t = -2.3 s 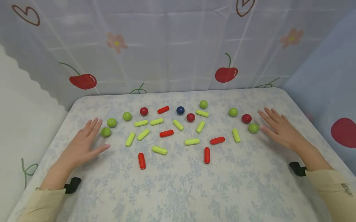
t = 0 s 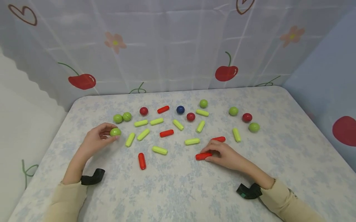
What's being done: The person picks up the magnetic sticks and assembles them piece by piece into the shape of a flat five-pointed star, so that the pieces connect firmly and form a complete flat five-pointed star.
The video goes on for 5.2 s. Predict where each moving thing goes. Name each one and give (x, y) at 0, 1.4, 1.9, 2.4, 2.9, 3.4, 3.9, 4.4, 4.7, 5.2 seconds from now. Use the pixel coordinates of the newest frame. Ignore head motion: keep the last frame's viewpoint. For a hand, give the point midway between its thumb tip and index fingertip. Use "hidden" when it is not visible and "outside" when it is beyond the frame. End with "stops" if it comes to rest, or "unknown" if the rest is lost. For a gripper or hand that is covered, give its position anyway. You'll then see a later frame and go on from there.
red magnetic stick: (204, 156) (200, 154) (201, 156) (202, 157) (202, 156) (197, 162) (193, 171) stops
green magnetic ball: (116, 133) (187, 154) (188, 153) (189, 152) (190, 150) (191, 150) (191, 157) stops
lime green magnetic stick: (160, 150) (160, 150) (160, 150) (160, 150) (166, 151) (176, 154) (178, 155) stops
left hand: (120, 133) (190, 155) (191, 152) (171, 146) (171, 153) (181, 155) (183, 156) (184, 156) (175, 147) (121, 114)
right hand: (204, 157) (202, 155) (198, 157) (199, 157) (199, 157) (196, 160) (196, 165) (190, 158) stops

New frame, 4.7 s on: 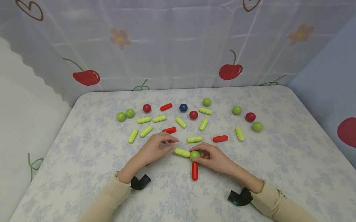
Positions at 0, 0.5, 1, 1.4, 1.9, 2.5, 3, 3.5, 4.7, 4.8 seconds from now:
red magnetic stick: (195, 171) (195, 171) (195, 171) (194, 170) (194, 170) (193, 175) (196, 181) (196, 180) (193, 178) (192, 178)
green magnetic ball: (195, 156) (195, 156) (195, 156) (195, 155) (196, 155) (198, 161) (203, 168) stops
lime green magnetic stick: (182, 152) (182, 152) (183, 151) (184, 150) (184, 151) (187, 154) (191, 158) (192, 157) stops
green magnetic ball: (121, 117) (121, 117) (119, 118) (150, 133) (172, 145) (175, 146) (182, 150) (183, 148) (184, 144) (184, 144)
lime green magnetic stick: (133, 136) (133, 136) (133, 136) (133, 136) (133, 136) (133, 136) (133, 136) (134, 135) (172, 147) (172, 147)
left hand: (178, 145) (124, 111) (123, 115) (154, 132) (176, 146) (179, 146) (184, 148) (139, 130) (173, 148) (174, 148)

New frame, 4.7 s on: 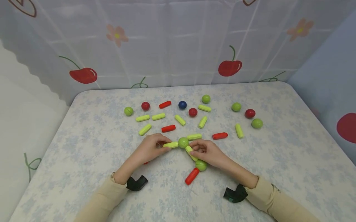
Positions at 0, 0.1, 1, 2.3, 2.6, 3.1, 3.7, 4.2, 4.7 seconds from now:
red magnetic stick: (192, 176) (192, 176) (191, 183) (191, 181) (193, 182) (187, 183) (191, 190) stops
green magnetic ball: (201, 165) (201, 165) (203, 174) (204, 173) (205, 174) (201, 176) (205, 185) stops
lime green magnetic stick: (191, 153) (191, 153) (196, 162) (197, 160) (197, 161) (197, 161) (202, 169) stops
green magnetic ball: (184, 142) (184, 143) (190, 147) (191, 146) (191, 146) (193, 146) (199, 157) stops
lime green magnetic stick: (171, 145) (171, 145) (177, 147) (178, 145) (178, 146) (180, 144) (187, 148) stops
green magnetic ball: (128, 111) (128, 111) (128, 111) (146, 127) (162, 142) (167, 141) (176, 143) stops
lime green magnetic stick: (145, 129) (145, 129) (145, 129) (145, 129) (145, 129) (145, 129) (145, 129) (145, 129) (152, 133)
left hand: (173, 146) (173, 146) (163, 138) (150, 126) (166, 142) (171, 142) (178, 143) (149, 126) (153, 135)
right hand: (191, 150) (191, 150) (187, 148) (188, 145) (189, 146) (188, 144) stops

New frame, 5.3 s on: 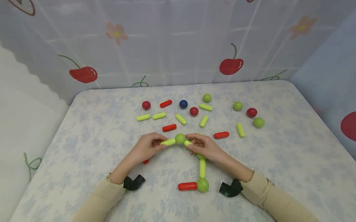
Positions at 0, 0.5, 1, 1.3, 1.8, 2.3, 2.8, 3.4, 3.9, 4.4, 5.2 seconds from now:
red magnetic stick: (187, 186) (191, 193) (190, 192) (190, 193) (190, 192) (190, 192) (189, 191) (189, 193) (192, 196) (187, 192) (187, 191)
green magnetic ball: (202, 185) (206, 193) (205, 194) (206, 194) (206, 194) (205, 194) (205, 193) (205, 197) (208, 200) (202, 198) (202, 198)
lime green magnetic stick: (202, 168) (208, 176) (208, 177) (208, 178) (208, 177) (208, 177) (208, 177) (209, 181) (212, 184) (209, 183) (209, 182)
green magnetic ball: (201, 156) (209, 162) (210, 163) (210, 163) (210, 163) (210, 163) (210, 162) (213, 166) stops
lime green magnetic stick: (190, 145) (198, 152) (200, 154) (200, 155) (200, 154) (200, 154) (200, 153) (204, 156) (208, 160) stops
green magnetic ball: (180, 139) (187, 143) (189, 142) (189, 143) (189, 143) (190, 142) (191, 141) (195, 143) (198, 146) (197, 144) (198, 143)
lime green magnetic stick: (168, 142) (175, 147) (177, 147) (177, 148) (177, 148) (177, 147) (178, 146) (181, 145) (185, 147) (185, 144) (184, 143)
red magnetic ball: (146, 105) (146, 105) (146, 105) (146, 105) (146, 105) (145, 112) (164, 150) (168, 147) (172, 149) (171, 144) (171, 143)
red magnetic stick: (146, 161) (146, 161) (146, 161) (146, 161) (146, 161) (146, 161) hidden hidden hidden (146, 155) (166, 158)
left hand: (169, 144) (175, 148) (177, 149) (163, 127) (150, 104) (150, 115) (168, 152) (172, 148) (171, 147) (152, 149) (170, 149)

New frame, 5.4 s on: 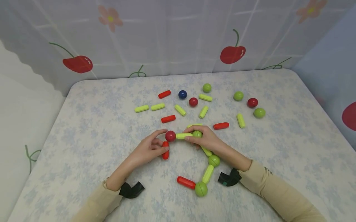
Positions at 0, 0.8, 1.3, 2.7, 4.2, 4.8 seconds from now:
green magnetic ball: (197, 135) (197, 135) (197, 135) (197, 136) (202, 142) (199, 138)
blue magnetic ball: (182, 94) (182, 94) (182, 94) (174, 101) (171, 169) (168, 166)
left hand: (170, 140) (173, 142) (172, 143) (179, 104) (176, 171) (172, 169)
right hand: (186, 136) (186, 137) (186, 137) (186, 139) (193, 150) (197, 196)

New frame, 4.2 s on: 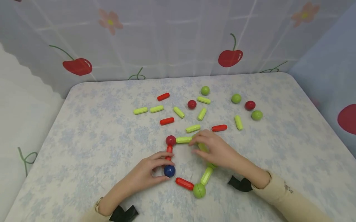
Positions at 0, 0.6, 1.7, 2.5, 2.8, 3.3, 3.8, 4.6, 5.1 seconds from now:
red magnetic stick: (185, 184) (183, 181) (181, 175) (181, 172) (177, 169) (172, 172) stops
green magnetic ball: (199, 191) (198, 191) (195, 186) (194, 183) (190, 180) (184, 181) (189, 172) stops
lime green magnetic stick: (206, 176) hidden hidden hidden hidden (193, 173) (195, 161) (194, 157) (193, 158)
green magnetic ball: (213, 165) (214, 162) (212, 160) (211, 157) (208, 155) (204, 152) (199, 149) (197, 145) (197, 145)
lime green magnetic stick: hidden (205, 150) (203, 148) (202, 145) (200, 145) (196, 147) (191, 139) (187, 138) (186, 138)
green magnetic ball: (200, 144) (198, 139) (196, 137) (194, 135) (193, 134) (189, 137) (181, 132) (175, 131) (176, 131)
lime green magnetic stick: (184, 140) (185, 140) (183, 138) (181, 136) (180, 134) (176, 137) (169, 136) (164, 137) (164, 137)
red magnetic ball: (171, 141) (171, 141) (170, 138) (168, 136) (168, 133) (164, 136) (156, 139) (152, 143) (152, 142)
red magnetic stick: (169, 154) (170, 154) (169, 153) (169, 150) (167, 144) (161, 147) (158, 149) (156, 156) (156, 157)
blue magnetic ball: (169, 171) (166, 167) (170, 166) (169, 163) (166, 162) (159, 165) (160, 166) (159, 170) (159, 171)
lime green magnetic stick: (193, 128) (193, 128) (193, 128) (193, 128) (193, 128) (193, 128) (193, 128) (193, 128) (186, 126)
left hand: (174, 173) (171, 170) (170, 157) (170, 163) (172, 167) (166, 170) (165, 165) (156, 144) (163, 142)
right hand: (191, 152) (195, 197) (192, 191) (192, 188) (191, 179) (194, 173) (197, 159) (199, 144) (190, 128)

